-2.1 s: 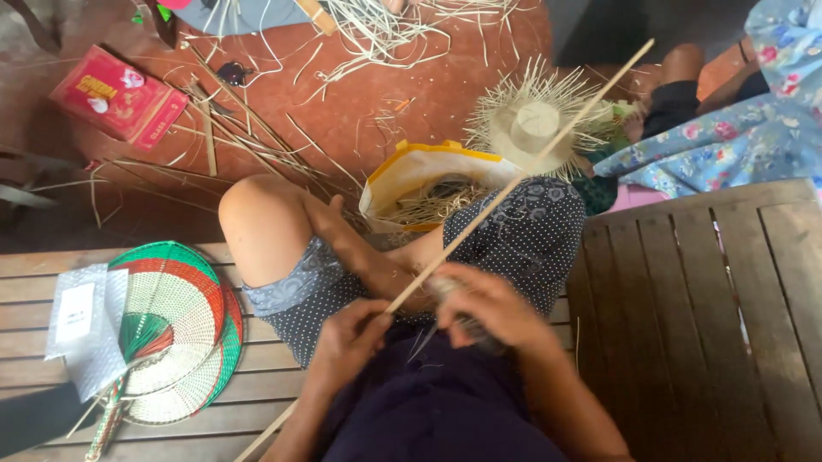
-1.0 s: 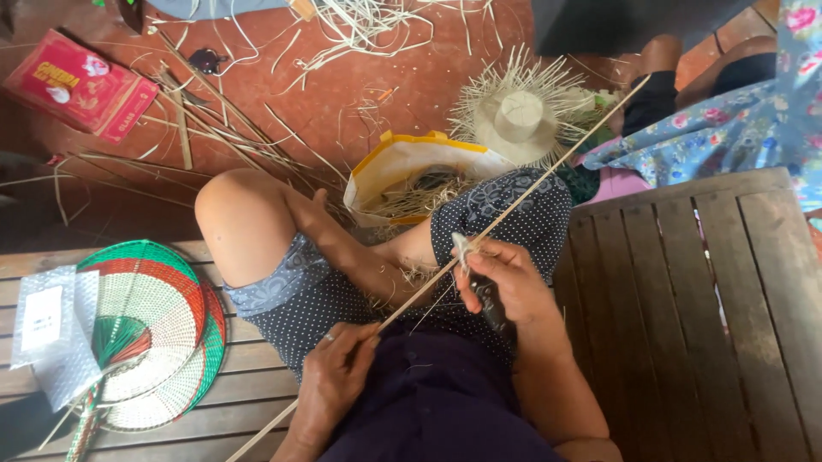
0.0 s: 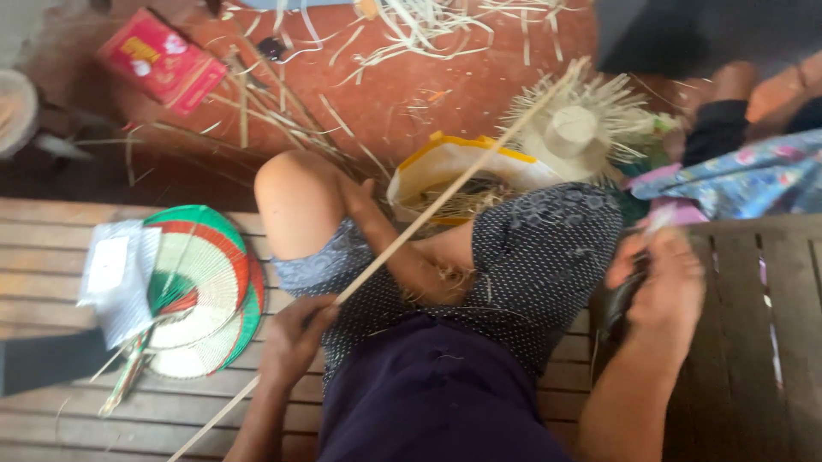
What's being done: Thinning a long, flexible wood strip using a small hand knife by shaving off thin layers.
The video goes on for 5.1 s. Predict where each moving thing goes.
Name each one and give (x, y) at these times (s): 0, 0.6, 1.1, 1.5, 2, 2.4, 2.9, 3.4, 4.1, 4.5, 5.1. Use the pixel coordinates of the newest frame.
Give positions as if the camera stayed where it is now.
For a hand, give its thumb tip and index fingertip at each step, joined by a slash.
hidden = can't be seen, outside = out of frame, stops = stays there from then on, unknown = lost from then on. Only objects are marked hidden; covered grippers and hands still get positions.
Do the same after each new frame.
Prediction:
long thin wood strip: (380, 259) (479, 254) (486, 269) (463, 289) (424, 296) (381, 259) (424, 298) (455, 279) (491, 237) (519, 209) (449, 181)
small black-handled knife: (632, 276) (470, 318) (507, 310) (548, 288) (619, 263) (544, 312) (550, 275) (536, 241) (515, 261) (542, 237) (490, 242)
left hand: (332, 315)/(336, 305) (436, 299)/(440, 285) (416, 323)/(427, 308) (388, 342)/(399, 327) (323, 344)/(330, 335) (364, 283)/(370, 263) (351, 335)/(361, 323) (201, 369)/(180, 359) (370, 329)/(352, 292) (435, 301)/(440, 279) (435, 220)/(440, 195)
right hand: (659, 242)/(651, 235) (458, 289)/(442, 263) (495, 279)/(479, 273) (543, 257)/(526, 245) (634, 225)/(618, 207) (535, 281)/(523, 273) (560, 247)/(545, 231) (539, 223)/(523, 234) (506, 222)/(498, 229) (540, 187)/(524, 190) (480, 202)/(471, 206)

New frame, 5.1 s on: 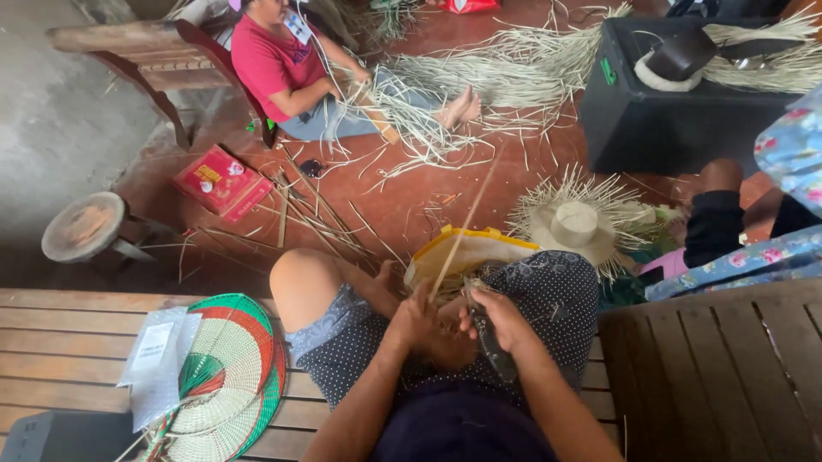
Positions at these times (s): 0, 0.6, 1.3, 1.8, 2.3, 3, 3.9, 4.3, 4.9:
long thin wood strip: (443, 272) (445, 275) (446, 275) (457, 279) (473, 278) (473, 305) (462, 314) stops
small black-handled knife: (484, 329) (485, 333) (475, 334) (479, 340) (469, 345) (434, 382) (465, 364) (490, 347) (473, 362)
left hand: (432, 308)/(436, 285) (436, 286)/(444, 295) (439, 300)/(441, 285) (450, 308)/(448, 302) (437, 337)/(445, 328) (292, 387)/(256, 349) (401, 384)/(409, 359) (383, 400)/(391, 379) (388, 395)/(395, 379)
right hand: (471, 291)/(464, 294) (469, 298)/(464, 299) (462, 292)/(456, 298) (459, 298)/(456, 302) (458, 320)/(448, 313) (421, 363)/(417, 377) (457, 339)/(443, 339) (481, 318)/(465, 302) (461, 336)/(456, 347)

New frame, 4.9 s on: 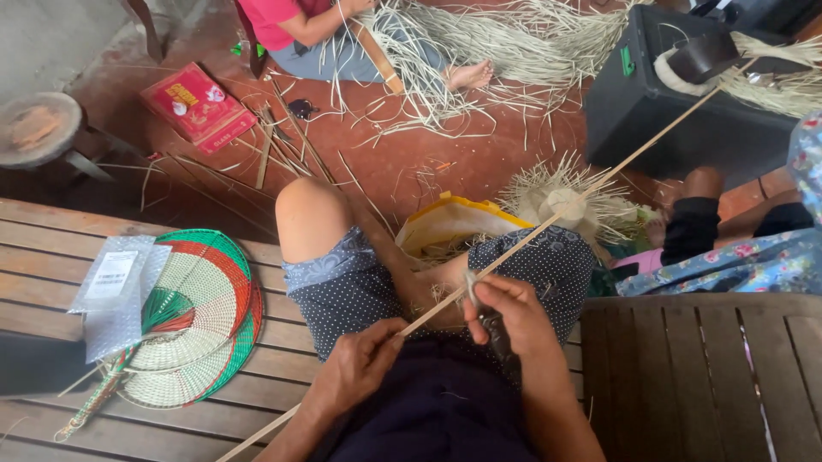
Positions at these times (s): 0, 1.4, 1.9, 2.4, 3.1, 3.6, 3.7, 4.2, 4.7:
long thin wood strip: (488, 269) (433, 252) (506, 257) (501, 271) (475, 304) (395, 320) (369, 302) (515, 231) (546, 236)
small black-handled knife: (489, 318) (485, 328) (485, 330) (498, 328) (597, 291) (649, 266) (670, 251) (459, 343) (486, 337)
left hand: (396, 344)/(403, 330) (386, 303)/(394, 283) (418, 327)/(433, 312) (410, 344)/(425, 328) (332, 384)/(347, 376) (239, 392)/(251, 386) (233, 391)/(246, 381) (415, 319)/(429, 304) (409, 345)/(426, 332)
right hand: (480, 293)/(472, 303) (472, 295)/(452, 263) (470, 305)/(451, 288) (488, 302)/(471, 291) (593, 255)/(575, 242) (663, 220)/(648, 212) (678, 217)/(674, 211) (444, 319)/(424, 289) (474, 316)/(453, 298)

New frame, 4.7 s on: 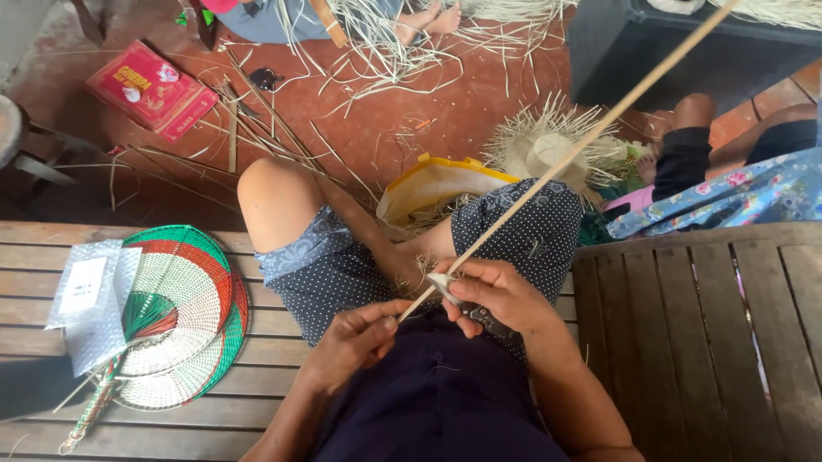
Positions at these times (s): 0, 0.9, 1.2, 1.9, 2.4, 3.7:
long thin wood strip: (527, 195) (506, 237) (463, 248) (391, 222) (391, 225) (307, 186)
small black-handled knife: (470, 309) (544, 261) (602, 233) (483, 321) (490, 319) (490, 319)
left hand: (393, 324)/(411, 308) (331, 369)/(350, 359) (286, 360)/(301, 345) (342, 258)/(345, 243) (294, 215)/(298, 199) outside
right hand: (456, 288)/(434, 271) (539, 231)/(519, 217) (600, 198)/(592, 193) (473, 317)/(463, 297) (450, 243)/(450, 234) (483, 176)/(502, 180)

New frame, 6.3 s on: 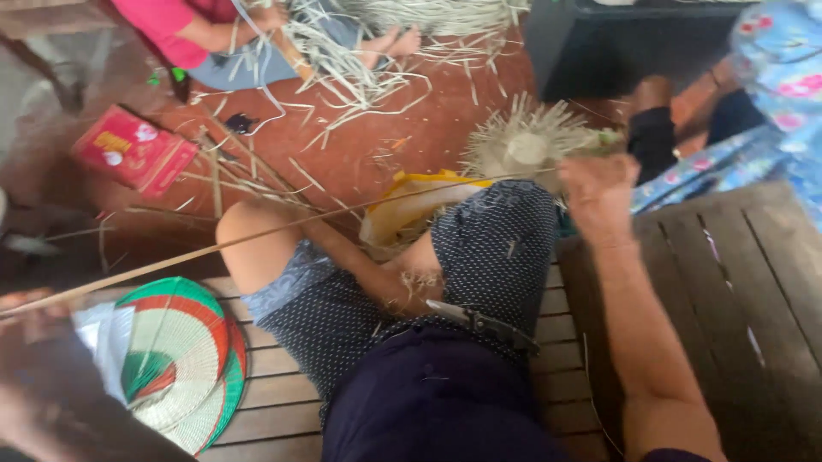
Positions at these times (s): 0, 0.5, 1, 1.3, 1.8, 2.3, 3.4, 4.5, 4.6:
long thin wood strip: (302, 222) (230, 272) (267, 226) (349, 216) (391, 218) (424, 194) (495, 180) (489, 195) (486, 197)
small black-handled knife: (480, 322) (469, 323) (459, 325) (490, 304) (474, 286) (455, 331) (421, 332) (432, 323) (433, 323)
left hand: (45, 305)/(20, 296) (188, 218)/(186, 208) (247, 269)/(252, 250) (304, 297)/(313, 282) (336, 325)/(346, 313) (348, 327)/(359, 325) (377, 339)/(392, 318) (372, 364)/(391, 346) (371, 367)/(390, 349)
right hand: (567, 174)/(563, 165) (416, 296)/(413, 274) (443, 326)/(441, 319) (475, 281)/(468, 266) (472, 280)/(463, 247) (446, 316)/(445, 320) (410, 325)/(389, 308) (424, 315)/(404, 302) (426, 314)/(406, 300)

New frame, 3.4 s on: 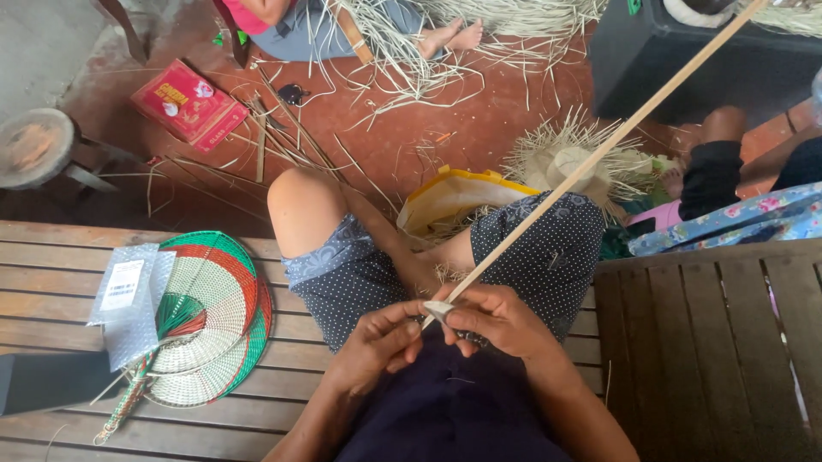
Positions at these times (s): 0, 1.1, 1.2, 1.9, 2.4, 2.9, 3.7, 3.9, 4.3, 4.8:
long thin wood strip: (565, 185) (555, 200) (550, 202) (555, 219) (543, 226) (503, 198) (529, 202) (526, 213) (520, 221) (488, 234)
small black-handled knife: (465, 327) (478, 319) (478, 320) (520, 291) (546, 268) (478, 303) (472, 309) (499, 290) (515, 275) (485, 288)
left hand: (417, 326)/(434, 309) (407, 350)/(427, 336) (405, 352)/(425, 338) (375, 383)/(393, 370) (357, 395)/(376, 384) (380, 343)/(396, 328) (391, 356)/(409, 342) (379, 374)/(396, 359) (358, 390)/(374, 376) (394, 327)/(407, 313)
right hand: (453, 318)/(434, 297) (468, 311)/(450, 294) (470, 310)/(452, 292) (515, 278)/(497, 258) (535, 252)/(519, 243) (469, 292)/(446, 261) (463, 299)/(444, 283) (487, 277)/(466, 264) (505, 258)/(491, 246) (467, 269)/(455, 261)

